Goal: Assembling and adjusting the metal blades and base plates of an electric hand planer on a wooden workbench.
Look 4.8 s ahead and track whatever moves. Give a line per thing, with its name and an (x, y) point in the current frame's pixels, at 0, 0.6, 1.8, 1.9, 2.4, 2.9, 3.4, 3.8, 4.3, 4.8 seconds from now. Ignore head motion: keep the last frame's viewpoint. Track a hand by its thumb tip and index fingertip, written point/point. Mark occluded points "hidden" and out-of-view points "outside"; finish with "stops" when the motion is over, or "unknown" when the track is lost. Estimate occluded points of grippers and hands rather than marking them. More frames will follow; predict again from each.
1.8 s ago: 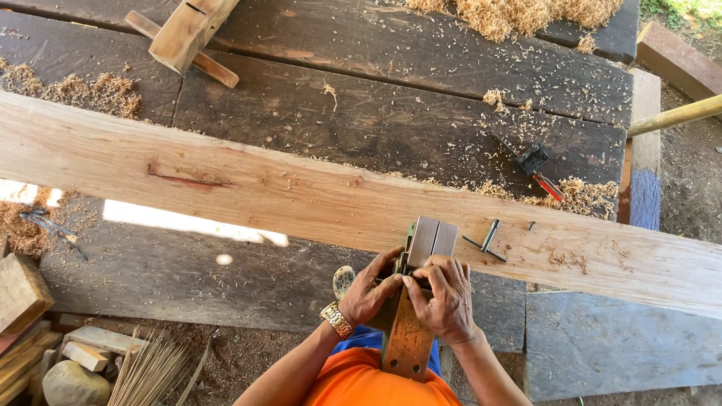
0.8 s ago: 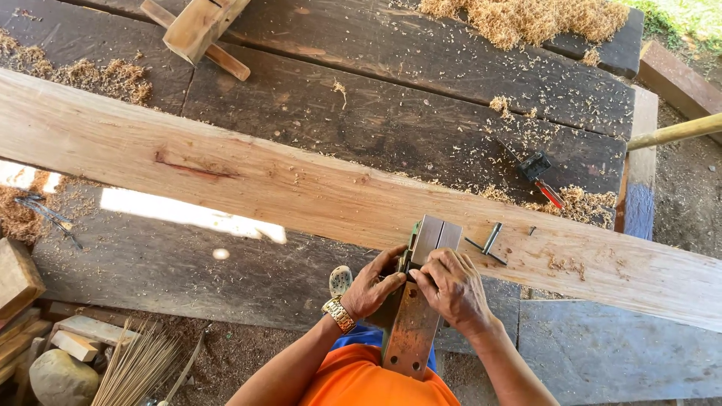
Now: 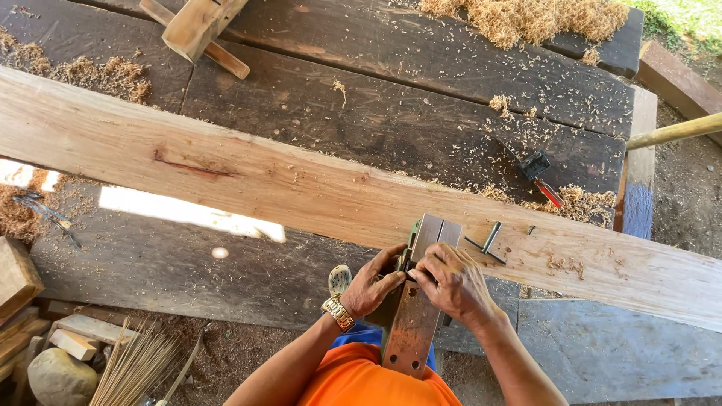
small dark bolt: (531, 230) (531, 230) (531, 230) (531, 230) (533, 230) (534, 229) (430, 270) (429, 274) hidden hidden
right hand: (414, 276)/(422, 270) (414, 277)/(418, 266) (415, 273)/(419, 267) (415, 274)/(417, 267) (500, 226)/(498, 225) (528, 230)/(533, 232) (436, 275)/(435, 264) (436, 280)/(435, 271) (431, 279)/(435, 272) (419, 266)/(438, 274)

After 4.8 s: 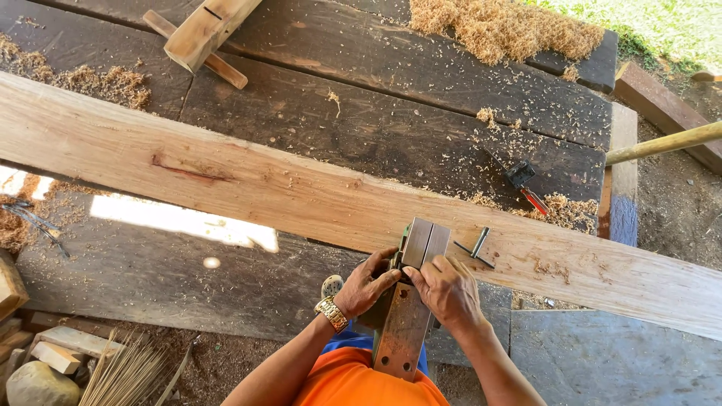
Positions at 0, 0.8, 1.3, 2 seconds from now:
left hand: (397, 274)/(395, 248) (396, 275)/(396, 247) (397, 304)/(396, 243) (409, 319)/(394, 242)
right hand: (408, 272)/(427, 279) (419, 280)/(425, 277) stops

